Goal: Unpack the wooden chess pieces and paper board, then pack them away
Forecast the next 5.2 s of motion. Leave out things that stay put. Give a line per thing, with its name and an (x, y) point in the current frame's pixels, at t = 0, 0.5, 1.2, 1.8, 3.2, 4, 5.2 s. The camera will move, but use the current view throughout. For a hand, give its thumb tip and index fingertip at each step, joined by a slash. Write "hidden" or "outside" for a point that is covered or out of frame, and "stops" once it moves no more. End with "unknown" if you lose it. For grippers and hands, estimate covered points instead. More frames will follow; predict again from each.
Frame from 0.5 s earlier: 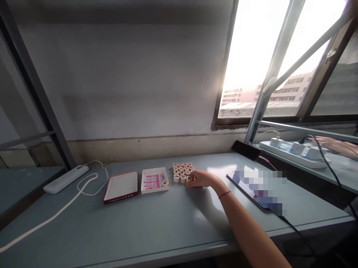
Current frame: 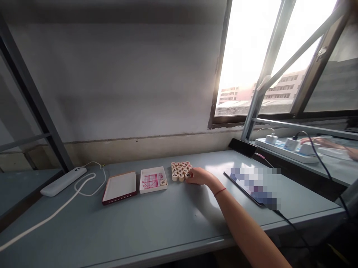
folded paper chess board: (152, 180) (152, 180) (152, 180) (152, 180) (152, 180) (148, 185) (189, 194)
round wooden chess piece: (163, 182) (163, 182) (168, 181) (195, 171) (194, 174) stops
right hand: (188, 182)/(194, 180) (190, 181)/(195, 180) (168, 189)/(166, 182) (195, 170)/(198, 174) (192, 176)/(201, 180) (158, 180)/(156, 176) (195, 184)/(194, 186)

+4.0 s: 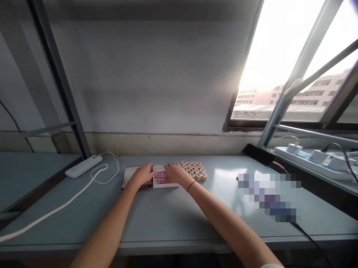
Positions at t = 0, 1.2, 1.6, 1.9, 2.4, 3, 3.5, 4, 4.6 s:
folded paper chess board: (161, 178) (200, 192) (199, 190) (201, 190) (204, 190) stops
left hand: (154, 171)/(153, 166) (154, 172)/(156, 176) (155, 169)/(157, 171) (166, 184)/(164, 188) (164, 197)/(162, 202) stops
right hand: (168, 175)/(166, 171) (205, 183)/(204, 185) (208, 186)/(208, 186) (186, 186)/(187, 189) (172, 195)/(173, 197) stops

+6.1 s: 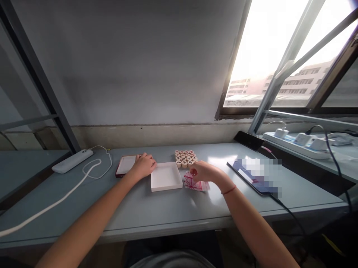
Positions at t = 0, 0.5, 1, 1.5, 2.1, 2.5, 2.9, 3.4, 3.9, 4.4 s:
white box tray: (166, 176) (167, 186) stops
folded paper chess board: (195, 182) (165, 185) stops
round wooden chess piece: hidden (175, 153) (175, 153) (175, 153) (161, 159) (163, 171) (158, 175) (156, 172) stops
left hand: (154, 163)/(155, 165) (154, 169)/(156, 172) (155, 170)/(156, 173) (156, 171)/(156, 174) (162, 163)/(163, 158) (159, 176)/(158, 177) (153, 169)/(154, 174) (156, 166)/(155, 169) (160, 174)/(157, 174) (157, 175)/(156, 176)
right hand: (199, 177)/(196, 177) (170, 176)/(166, 176) (165, 182)/(168, 180) (175, 155)/(175, 151) (161, 160)/(163, 158) (168, 171)/(163, 168) (163, 178)/(160, 174) (167, 165)/(166, 162) (179, 153)/(180, 153) (179, 153)/(179, 149)

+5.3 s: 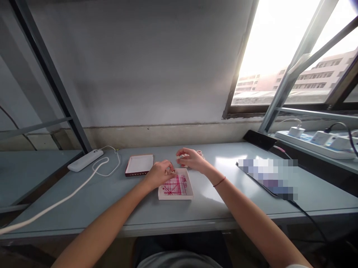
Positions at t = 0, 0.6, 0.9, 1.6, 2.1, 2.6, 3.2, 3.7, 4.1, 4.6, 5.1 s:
round wooden chess piece: (179, 159) (173, 171) (171, 173) (169, 172) hidden hidden hidden hidden hidden hidden hidden
round wooden chess piece: hidden (194, 152) (194, 152) (193, 152) (186, 145) (180, 158) (176, 172) stops
round wooden chess piece: hidden hidden hidden hidden hidden hidden (200, 153) (200, 153) (198, 151) (187, 149) (186, 156)
left hand: (175, 174)/(172, 173) (169, 178)/(170, 171) (167, 177)/(169, 172) (171, 175)/(171, 172) (174, 173)/(172, 162) (172, 170)/(174, 166) (170, 175)/(173, 168) (173, 175)/(174, 170) (176, 175)/(174, 171) (177, 169)/(175, 157) (180, 173)/(180, 172)
right hand: (177, 161)/(177, 158) (177, 175)/(173, 168) (174, 176)/(172, 171) (192, 153)/(192, 152) (183, 145)/(185, 144) (177, 155)/(179, 156) (179, 174)/(178, 172) (179, 171)/(178, 168) (196, 149)/(200, 149) (187, 152)/(189, 152) (184, 157)/(185, 156)

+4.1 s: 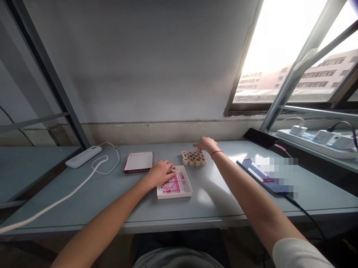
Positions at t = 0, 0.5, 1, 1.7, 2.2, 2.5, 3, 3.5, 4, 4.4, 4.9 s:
round wooden chess piece: (199, 149) (188, 147) (186, 154) (181, 169) stops
round wooden chess piece: hidden hidden hidden (185, 153) (182, 153) (183, 153) (170, 156) (172, 168) (166, 177) (164, 178) hidden
left hand: (176, 173)/(174, 169) (177, 167)/(175, 154) (180, 171)/(180, 170) (168, 175)/(169, 168) (167, 174)/(168, 169) (169, 174)/(170, 169) (171, 160)/(173, 153) (169, 182)/(169, 182) (162, 173)/(163, 170) (160, 172)/(163, 171) (175, 178)/(175, 165)
right hand: (196, 146)/(200, 147) (187, 149)/(189, 150) (184, 155)/(185, 154) (182, 172)/(180, 171) (181, 150)/(182, 149) (183, 154)/(182, 151) (169, 157)/(169, 156) (177, 169)/(173, 164) (173, 183)/(173, 178) (167, 181)/(168, 180) (188, 153)/(188, 154)

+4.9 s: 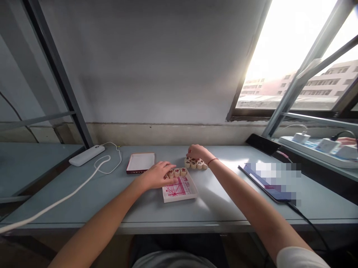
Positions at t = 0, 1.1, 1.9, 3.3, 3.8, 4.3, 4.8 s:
round wooden chess piece: (190, 156) (183, 160) (173, 177) (171, 175) (171, 175) hidden hidden
round wooden chess piece: hidden hidden (199, 156) (197, 155) (197, 155) (173, 164) (183, 170)
left hand: (178, 180)/(177, 167) (172, 174)/(175, 171) (168, 185)/(174, 169) (176, 179)/(177, 165) (176, 179)/(176, 164) (178, 170)/(179, 159) (181, 183)/(179, 178)
right hand: (190, 156)/(190, 156) (181, 158)/(181, 159) (178, 181)/(178, 178) (196, 158)/(197, 156) (197, 158)/(198, 158) (174, 166)/(176, 165) (186, 172)/(182, 169)

